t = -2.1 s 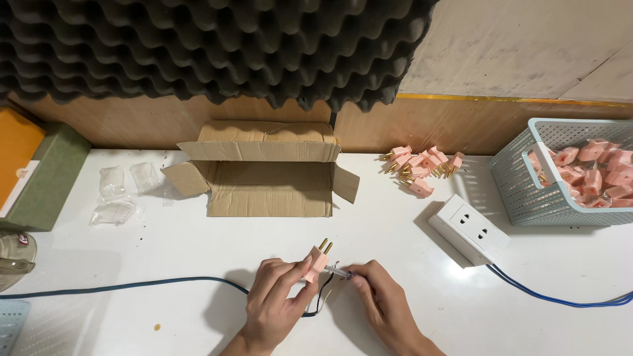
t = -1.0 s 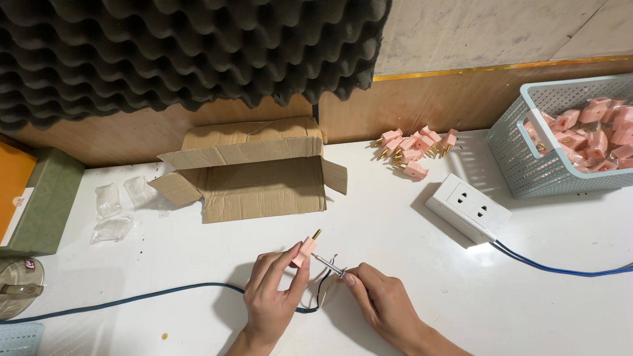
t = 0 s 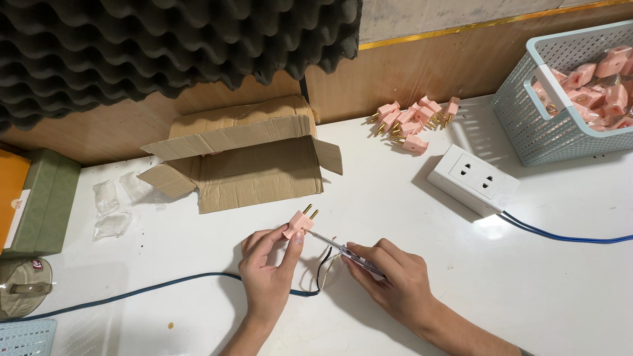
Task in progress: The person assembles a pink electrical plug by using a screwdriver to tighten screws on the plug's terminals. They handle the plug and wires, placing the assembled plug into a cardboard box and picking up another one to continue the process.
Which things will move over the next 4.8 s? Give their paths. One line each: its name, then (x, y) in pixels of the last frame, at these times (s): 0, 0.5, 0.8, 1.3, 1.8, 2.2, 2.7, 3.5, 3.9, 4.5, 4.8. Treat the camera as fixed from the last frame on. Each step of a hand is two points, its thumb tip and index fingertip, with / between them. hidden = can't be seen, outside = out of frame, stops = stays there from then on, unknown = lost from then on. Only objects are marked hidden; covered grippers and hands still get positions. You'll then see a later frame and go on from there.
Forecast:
pink two-pin plug: (299, 224) (302, 226) (304, 227) (302, 227) (303, 231) (306, 234) (267, 213) (330, 244) (335, 257) stops
clear-handled screwdriver: (347, 252) (347, 254) (348, 253) (346, 247) (346, 251) (342, 252) (392, 192) (387, 195) stops
left hand: (297, 238)/(292, 229) (303, 238)/(296, 229) (304, 239)/(297, 230) (302, 238)/(294, 230) (302, 238)/(296, 233) (303, 240)/(297, 233) (268, 225)/(263, 210) (324, 255)/(329, 233) (334, 271)/(333, 246) (336, 267)/(331, 234) (331, 265)/(322, 255)
right hand: (349, 258)/(352, 248) (350, 256)/(353, 250) (348, 256)/(353, 250) (351, 255)/(354, 245) (349, 261)/(351, 253) (347, 257)/(345, 275) (392, 203)/(391, 183) (356, 253)/(354, 225) (350, 263)/(347, 244) (350, 265)/(345, 260) (350, 262)/(350, 226)

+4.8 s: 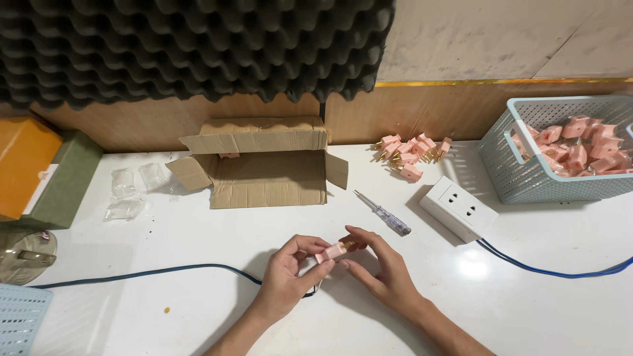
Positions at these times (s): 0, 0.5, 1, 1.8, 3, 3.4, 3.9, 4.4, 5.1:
pink two-pin plug: (332, 252) (313, 221) (295, 158) hidden (311, 150) stops
clear-handled screwdriver: (384, 214) (384, 214) (384, 214) (384, 214) (384, 214) (384, 214) (380, 211) (373, 217) (358, 240)
pink two-pin plug: (410, 172) (410, 172) (410, 172) (410, 172) (411, 170) (410, 170) (331, 228) (309, 213) (318, 219)
left hand: (328, 264)/(321, 255) (320, 226)/(306, 215) (298, 159)/(287, 162) (298, 161)/(299, 155) (310, 203)/(302, 188) (316, 221)/(318, 207) (330, 238)/(338, 218) (300, 216)/(318, 217) (310, 217)/(327, 228)
right hand: (345, 264)/(349, 231) (356, 249)/(357, 222) (359, 241)/(357, 218) (357, 238)/(351, 221) (410, 180)/(412, 166) (397, 177)/(408, 182) (372, 226)/(372, 211) (376, 227)/(379, 220) (360, 241)/(364, 234)

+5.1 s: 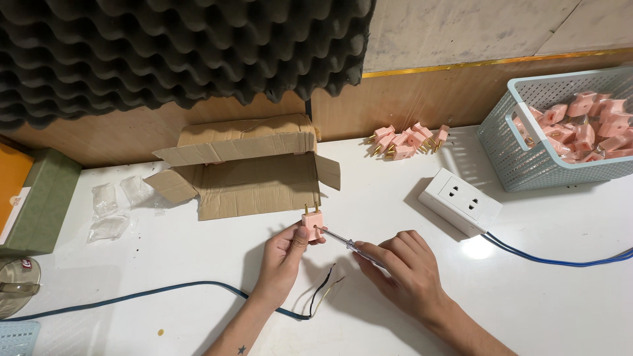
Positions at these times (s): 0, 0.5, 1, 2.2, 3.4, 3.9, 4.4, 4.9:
clear-handled screwdriver: (356, 247) (354, 248) (350, 245) (356, 242) (351, 237) (358, 240) (369, 233) (382, 216)
pink two-pin plug: (314, 225) (314, 223) (314, 221) (321, 227) (314, 224) (322, 229) (322, 223) (342, 230)
left hand: (303, 227)/(323, 236) (307, 228)/(320, 241) (307, 227)/(321, 235) (311, 227)/(329, 236) (315, 234)/(309, 217) (322, 239)/(316, 219) (314, 227)/(322, 218) (338, 242)/(337, 222)
right hand: (357, 252)/(361, 244) (356, 257)/(358, 239) (361, 257)/(359, 238) (379, 250)/(380, 232) (371, 239)/(355, 230) (369, 248)/(358, 228) (376, 237)/(366, 216) (387, 221)/(380, 207)

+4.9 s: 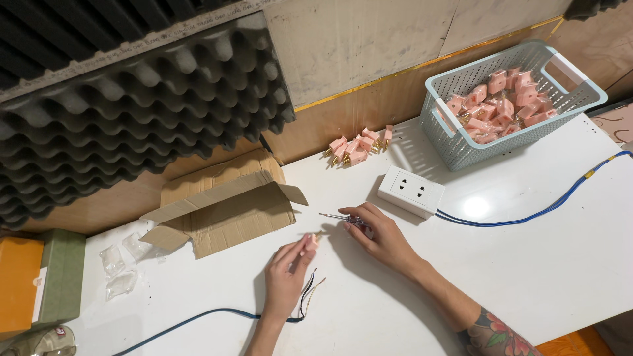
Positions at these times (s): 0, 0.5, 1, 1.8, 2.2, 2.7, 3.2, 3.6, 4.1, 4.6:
clear-handled screwdriver: (349, 219) (347, 222) (341, 241) (334, 256) (352, 234) (347, 235) (350, 239) (349, 235) (379, 212) (374, 195)
pink two-pin plug: (311, 243) (311, 246) (314, 249) (319, 253) (334, 231) (334, 236) (338, 243) (335, 250) stops
left hand: (312, 253)/(308, 235) (315, 256)/(309, 240) (319, 258)/(310, 234) (322, 262)/(307, 232) (319, 261)/(305, 232) (311, 257)/(302, 232) (288, 248)/(283, 229) (297, 285)/(293, 259) (304, 261)/(296, 257) (339, 264)/(334, 235)
right hand: (347, 226)/(340, 215) (345, 229)/(338, 220) (339, 242)/(331, 222) (329, 258)/(321, 245) (347, 237)/(339, 223) (344, 242)/(338, 225) (342, 243)/(348, 241) (343, 240)/(347, 233) (374, 219)/(371, 210) (374, 205)/(379, 199)

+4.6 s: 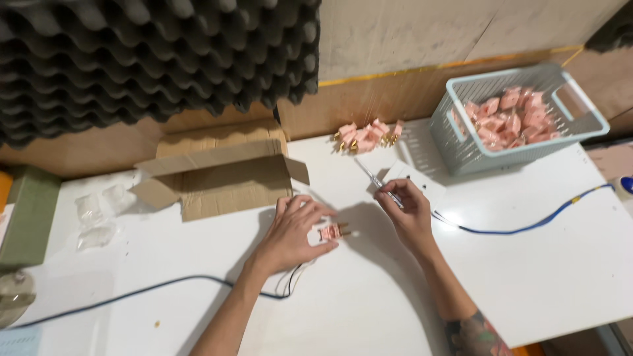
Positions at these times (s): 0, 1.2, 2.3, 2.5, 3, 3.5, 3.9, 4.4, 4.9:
clear-handled screwdriver: (380, 185) (361, 221) (353, 225) (348, 226) (344, 227) (340, 224) (347, 225) (341, 224) (341, 225)
left hand: (335, 246)/(334, 218) (331, 241)/(322, 228) (330, 235)/(320, 230) (328, 237)/(320, 230) (328, 237)/(321, 229) (331, 237)/(310, 232) stops
right hand: (378, 194)/(383, 189) (368, 224)/(367, 205) (361, 229)/(362, 210) (354, 229)/(353, 216) (348, 231)/(353, 222) (358, 221)/(344, 211) (346, 229)/(361, 217) (351, 225)/(359, 215) (348, 227)/(351, 222)

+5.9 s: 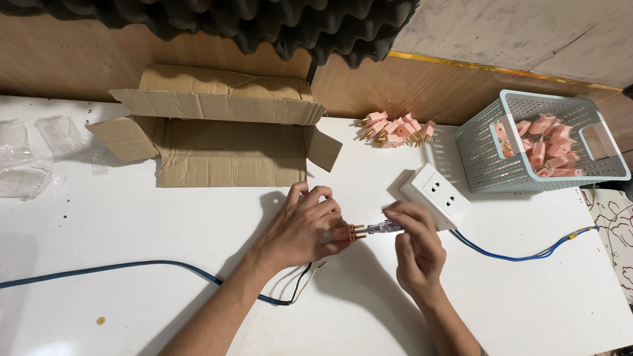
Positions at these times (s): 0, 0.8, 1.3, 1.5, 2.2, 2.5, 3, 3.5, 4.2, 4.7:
left hand: (352, 239)/(331, 230) (353, 236)/(331, 227) (354, 239)/(332, 229) (353, 235)/(330, 228) (356, 238)/(330, 229) (349, 240)/(339, 229) stops
right hand: (404, 234)/(389, 216) (405, 238)/(389, 226) (405, 241)/(388, 219) (390, 238)/(407, 225) (407, 244)/(385, 214) (401, 242)/(393, 214) (398, 234)/(383, 223) (391, 245)/(386, 225) (404, 236)/(386, 222) (386, 242)/(391, 226)

